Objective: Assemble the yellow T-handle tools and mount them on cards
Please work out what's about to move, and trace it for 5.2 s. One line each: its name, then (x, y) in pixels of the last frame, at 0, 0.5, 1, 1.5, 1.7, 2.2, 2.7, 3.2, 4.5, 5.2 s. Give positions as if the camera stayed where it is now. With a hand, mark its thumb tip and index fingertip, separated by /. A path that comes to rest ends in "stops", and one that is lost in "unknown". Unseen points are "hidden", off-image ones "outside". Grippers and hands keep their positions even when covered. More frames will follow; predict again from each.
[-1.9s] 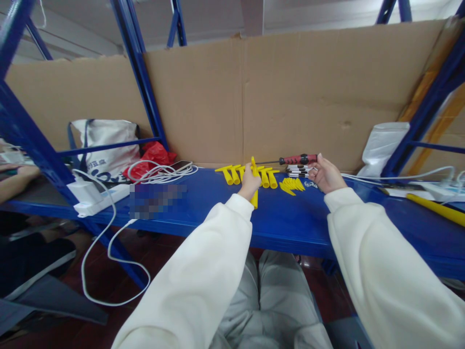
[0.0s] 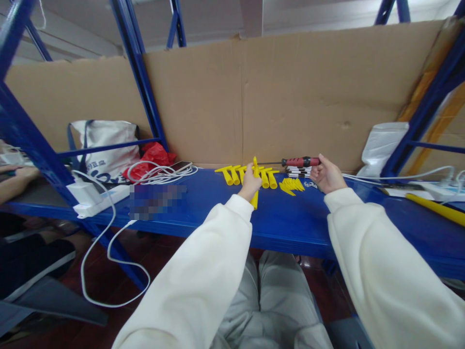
red and black screwdriver: (294, 162) (294, 159) (293, 162) (293, 160) (292, 162) (292, 160) (293, 161) (295, 162) hidden (289, 187)
yellow T-handle tool: (256, 182) (256, 182) (255, 182) (255, 182) (255, 182) (255, 182) (255, 182) (257, 182) (259, 185) (263, 191)
left hand: (261, 180)/(254, 162) (262, 179)/(254, 162) (261, 180)/(254, 162) (261, 180)/(254, 163) (261, 180)/(254, 162) (262, 180)/(254, 162) (260, 182)/(255, 163) (263, 180)/(257, 162) (263, 183)/(258, 164) (271, 188)/(270, 173)

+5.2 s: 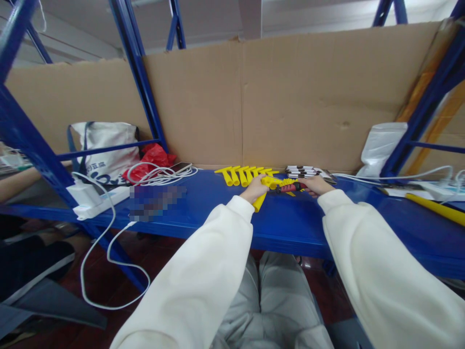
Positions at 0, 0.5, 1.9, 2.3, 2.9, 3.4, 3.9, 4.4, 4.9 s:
yellow T-handle tool: (262, 192) (263, 192) (263, 193) (262, 193) (263, 193) (254, 175) (254, 177) (254, 176) (279, 184)
black and white card: hidden hidden (324, 171) (319, 160) (305, 152) (292, 162) (288, 164) (280, 170) (274, 174)
left hand: (271, 188)/(269, 174) (267, 188)/(264, 173) (265, 185)/(263, 173) (262, 184)/(262, 173) (265, 184)/(263, 182) (253, 170)/(253, 170) (244, 169)/(244, 169) (250, 170)/(252, 169) (269, 170)/(269, 167)
right hand: (292, 181)/(303, 182) (294, 188)/(302, 187) (332, 175)/(330, 172) (325, 164)/(335, 163) (307, 164)/(317, 165) (298, 167)/(310, 167) (294, 168)/(306, 168) (287, 173)/(298, 172) (281, 175)/(291, 176)

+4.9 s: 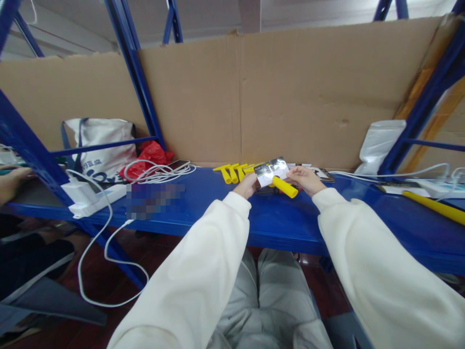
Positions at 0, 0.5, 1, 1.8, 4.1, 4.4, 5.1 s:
yellow T-handle tool: (277, 182) (288, 193) (288, 192) (288, 195) hidden hidden (428, 203)
black and white card: (272, 172) (276, 167) (275, 171) (270, 177) hidden (392, 186) (392, 186)
left hand: (267, 168)/(267, 165) (260, 162)/(272, 166) (267, 174)/(265, 169) (260, 175)/(256, 165) (265, 176)/(266, 170) (263, 178)/(267, 174) (265, 188)/(265, 185)
right hand: (279, 173)/(289, 174) (282, 170)/(294, 172) (283, 171)/(293, 172) (274, 188)/(277, 179) unknown

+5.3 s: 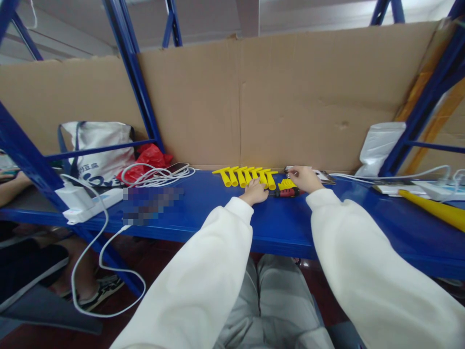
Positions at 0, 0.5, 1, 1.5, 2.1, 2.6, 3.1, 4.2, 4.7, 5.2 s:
yellow T-handle tool: (262, 176) (262, 176) (266, 167) (278, 165) (285, 174) (275, 181) (270, 181) stops
metal blade: hidden hidden hidden hidden hidden hidden hidden hidden (318, 184) (284, 172)
left hand: (267, 190)/(265, 185) (265, 188)/(264, 179) (265, 176)/(262, 160) (259, 160)/(258, 163) (276, 182)/(269, 174) (272, 190)/(274, 182) (269, 186)/(268, 181) (271, 188)/(269, 186) stops
right hand: (289, 172)/(285, 172) (288, 180)/(282, 179) (286, 179)/(281, 174) (289, 165)/(289, 165) (300, 167)/(300, 162) (284, 176)/(284, 173) (279, 178)/(276, 179) (312, 182)/(325, 185) (312, 180)/(324, 182) (287, 173)/(288, 177)

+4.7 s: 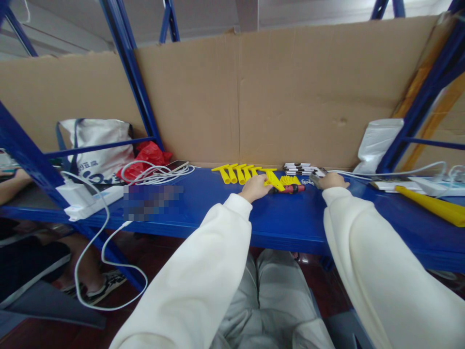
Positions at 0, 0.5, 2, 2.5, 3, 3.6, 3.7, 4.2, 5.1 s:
metal blade: (317, 180) (283, 169) (279, 177) (280, 180) stops
small yellow clamp plate: hidden hidden hidden hidden (296, 180) (296, 179) (298, 179) (305, 174) (297, 168)
left hand: (271, 185)/(268, 183) (271, 184)/(269, 182) (270, 182)/(277, 176) (272, 184)/(277, 178) (272, 185)/(278, 179) (272, 185)/(278, 179) (273, 185)/(278, 180) (273, 184)/(278, 177) (272, 185)/(275, 172)
right hand: (311, 177)/(323, 179) (286, 169)/(287, 174) (287, 172)/(287, 177) (303, 182)/(301, 181) (297, 184)/(297, 182) (303, 181)/(302, 182) (304, 181)/(303, 180) (310, 165)/(309, 167) (291, 164)/(290, 166)

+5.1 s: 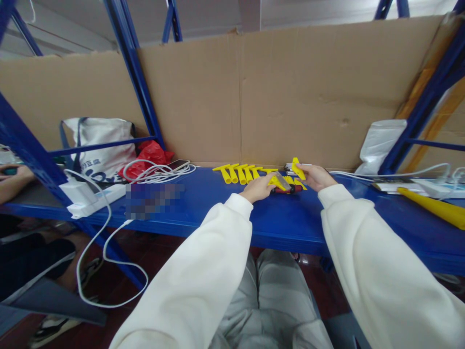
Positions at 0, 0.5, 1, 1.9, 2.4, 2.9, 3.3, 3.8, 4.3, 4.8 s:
small yellow clamp plate: (299, 169) (284, 178) (282, 180) (282, 180) (281, 179) (282, 180) (283, 179) stops
right hand: (293, 164)/(291, 166) (275, 172)/(282, 176) (273, 173)/(283, 177) (280, 173)/(286, 175) (280, 176)/(286, 181) stops

